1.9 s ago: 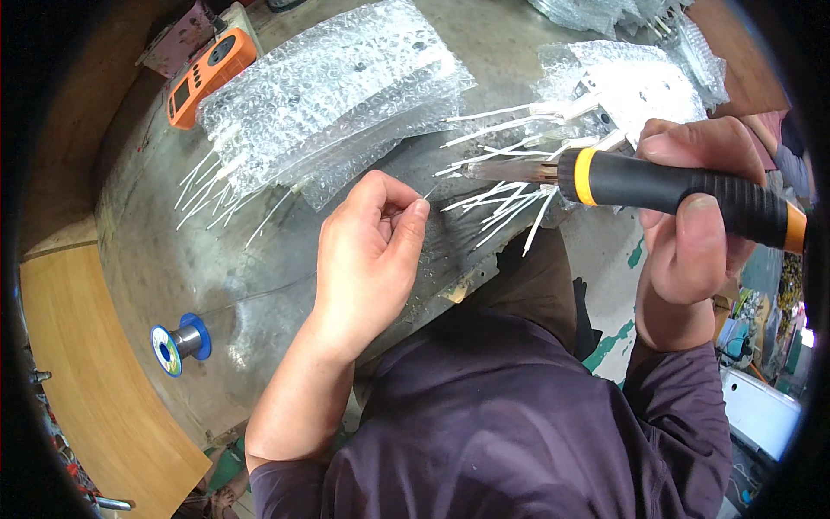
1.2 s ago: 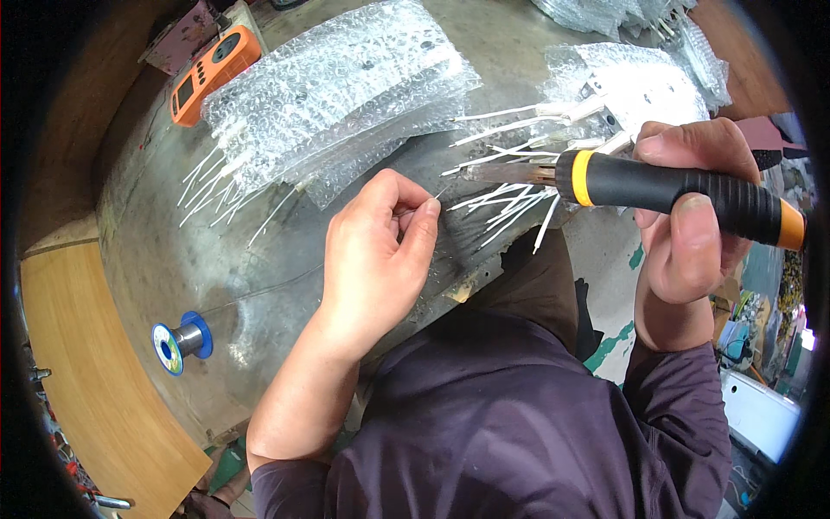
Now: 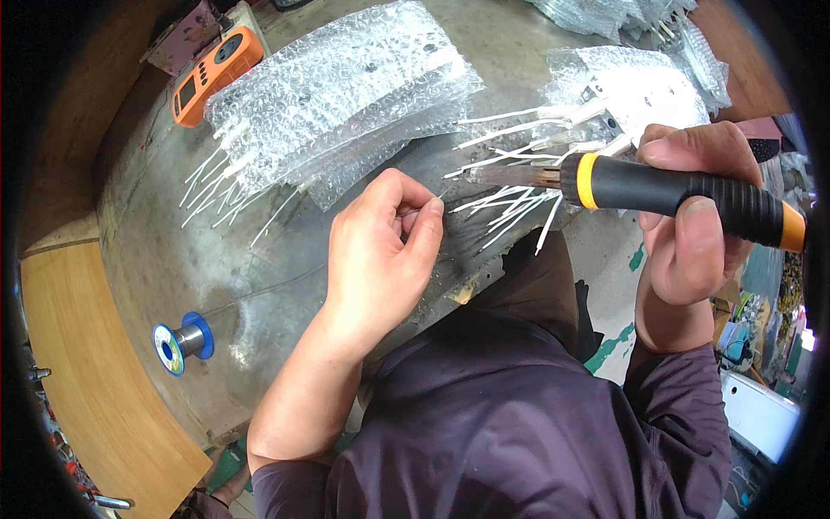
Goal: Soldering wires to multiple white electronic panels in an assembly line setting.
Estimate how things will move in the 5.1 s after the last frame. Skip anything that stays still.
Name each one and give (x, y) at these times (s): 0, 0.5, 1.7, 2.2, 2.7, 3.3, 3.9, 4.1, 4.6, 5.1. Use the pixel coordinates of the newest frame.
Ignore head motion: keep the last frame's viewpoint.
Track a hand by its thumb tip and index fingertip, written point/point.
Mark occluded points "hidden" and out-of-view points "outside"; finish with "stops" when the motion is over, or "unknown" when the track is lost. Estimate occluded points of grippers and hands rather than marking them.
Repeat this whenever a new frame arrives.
black and yellow soldering iron: (608, 183) (606, 184) (626, 188) (611, 179) (610, 179) (612, 178) (625, 182) (608, 185) (592, 182) (601, 181)
right hand: (682, 204)/(655, 124) (688, 206)/(660, 128) (699, 207)/(668, 147) (688, 195)/(658, 133) (686, 199)/(654, 136) (687, 199)/(654, 135) (699, 208)/(669, 142) (683, 203)/(655, 137) (671, 201)/(639, 135) (678, 200)/(644, 134)

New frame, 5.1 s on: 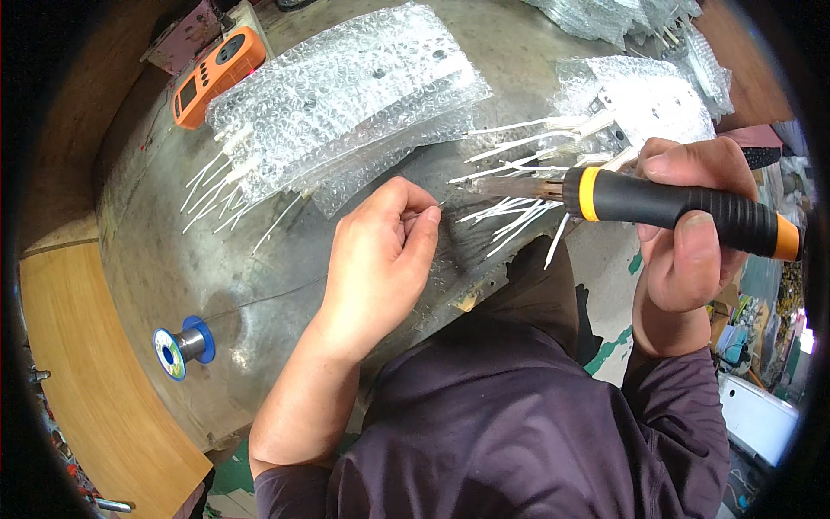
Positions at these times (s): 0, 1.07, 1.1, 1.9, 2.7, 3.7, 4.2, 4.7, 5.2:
black and yellow soldering iron: (610, 196) (620, 203) (616, 203) (674, 217) (729, 125) outside outside stops
thin silver solder wire: (441, 204) (437, 202) (436, 202) (430, 208) (412, 213) (442, 211) hidden hidden hidden
left hand: (430, 213)/(426, 215) (425, 214)/(421, 218) (426, 213)/(421, 217) (409, 206)/(406, 210) (409, 214)/(402, 215) (430, 219)/(422, 214) (431, 218)/(424, 214) (396, 221)/(394, 216) (140, 110)/(143, 105)
right hand: (684, 218)/(652, 150) (714, 229)/(675, 155) (710, 228)/(672, 156) (778, 256)/(727, 158) unknown

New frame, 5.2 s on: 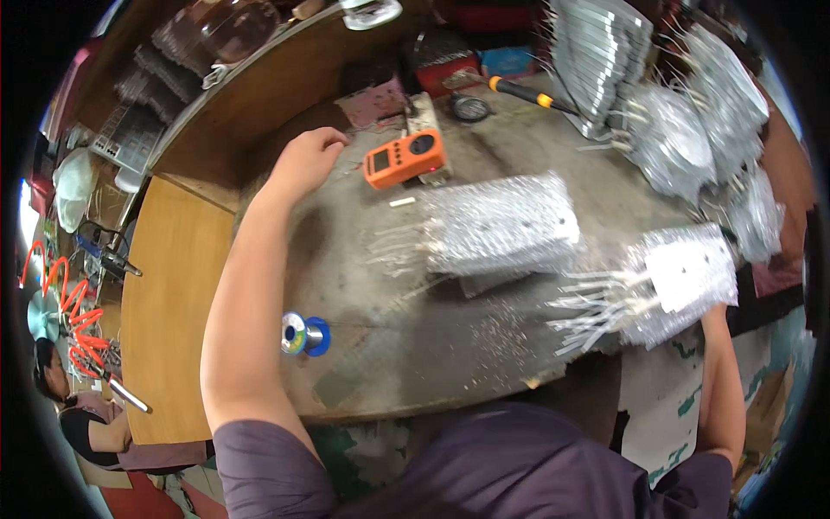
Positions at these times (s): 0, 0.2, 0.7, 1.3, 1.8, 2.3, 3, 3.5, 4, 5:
red and black thread snips: hidden hidden (438, 215) (402, 199) (540, 418) (594, 376) (591, 365) (575, 366) (568, 367) (562, 357)
white panel lead wire: hidden hidden hidden hidden (569, 295) (564, 301) (581, 322) (581, 322) (574, 313) (578, 313)
left hand: (342, 149)/(342, 145) (378, 146)/(377, 140) (393, 160)/(384, 166) (368, 196)/(353, 197) (518, 415)/(512, 411) (509, 326)/(509, 320) (516, 311)/(518, 297) (541, 326)/(545, 310) (543, 336)/(548, 333) (545, 338)/(546, 333)

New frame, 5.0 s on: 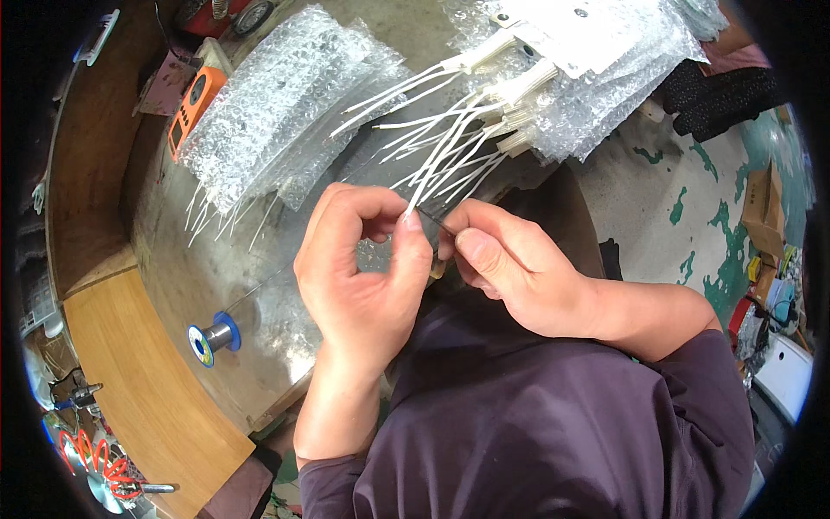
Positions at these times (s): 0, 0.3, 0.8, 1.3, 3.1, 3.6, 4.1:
black and yellow soldering iron: hidden hidden hidden hidden hidden (698, 79) (734, 118)
thin silver solder wire: hidden hidden hidden hidden (339, 171) (346, 215) (366, 248)
red and black thread snips: (449, 231) (448, 228) (445, 213) (504, 119) hidden hidden hidden
left hand: (407, 216)/(398, 209) (408, 214)/(399, 209) (406, 201)/(397, 202) (441, 290)/(438, 288) (328, 192)/(320, 185) (339, 223)/(338, 220) (353, 258)/(349, 248)
right hand: (454, 235)/(455, 263) (453, 234)/(454, 261) (455, 216)/(451, 247) (491, 153)/(425, 91) unknown

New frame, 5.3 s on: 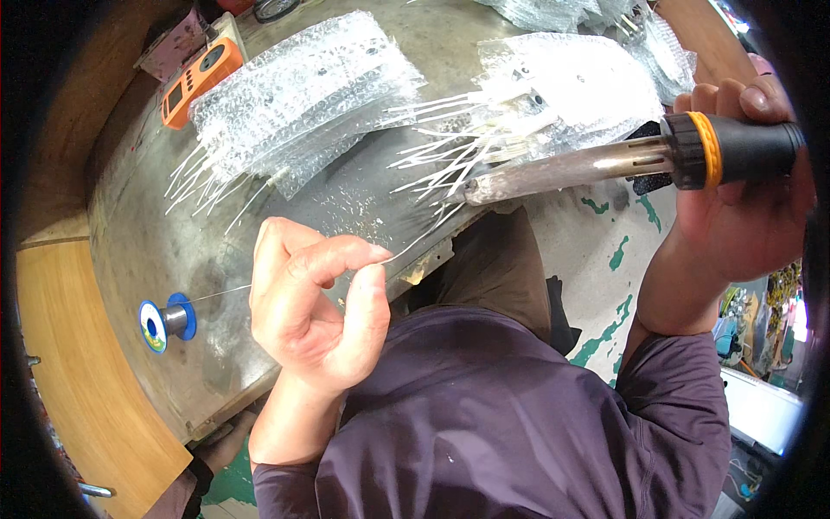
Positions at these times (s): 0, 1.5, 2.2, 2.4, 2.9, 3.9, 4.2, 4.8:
black and yellow soldering iron: (700, 151) (662, 139) (631, 143) (637, 147) (647, 141) (603, 146) (615, 142) (604, 180)
thin silver solder wire: (390, 259) (392, 233) (393, 220) (393, 224) (394, 216) (387, 210) (389, 208) (375, 216)
left hand: (370, 268)/(373, 251) (374, 243)/(375, 232) (377, 230)/(374, 221) (377, 232)/(376, 224) (378, 227)/(378, 218) (375, 220)/(372, 214) (376, 219)/(372, 213) (361, 229)/(358, 225)

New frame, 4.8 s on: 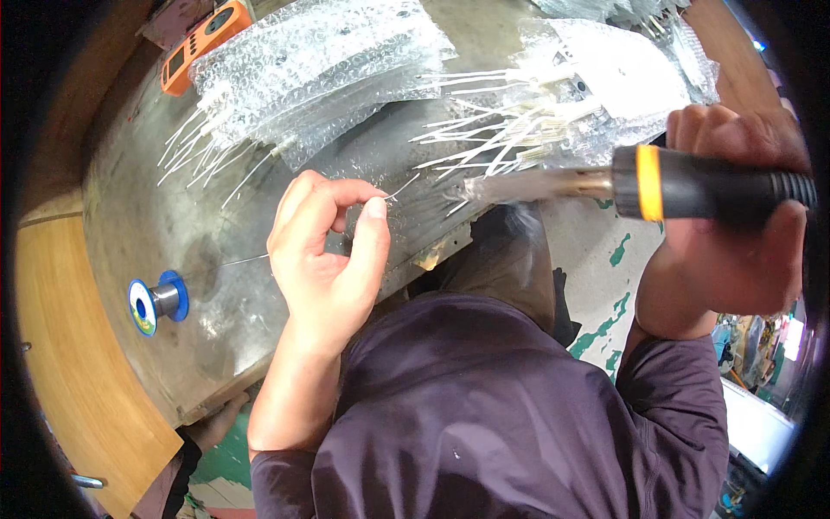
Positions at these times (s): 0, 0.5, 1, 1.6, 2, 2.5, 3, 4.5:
black and yellow soldering iron: (652, 183) (585, 151) (591, 149) (610, 155) (649, 187) (591, 148) (586, 151) (562, 159)
thin silver solder wire: (390, 196) (390, 192) (394, 193) (392, 190) (389, 197) (411, 195) (413, 194) (417, 201)
left hand: (374, 209)/(372, 205) (375, 204)/(372, 201) (380, 203)/(374, 199) (379, 201)/(375, 198) (370, 206)/(366, 201) (397, 205)/(390, 206) (399, 204)/(391, 205) (407, 211)/(400, 209)
right hand: (792, 254)/(735, 147) (732, 187)/(661, 82) (749, 213)/(669, 86) (770, 224)/(692, 93) (779, 236)/(720, 142) (705, 161)/(646, 94) (702, 153)/(637, 93) (666, 165)/(619, 98)

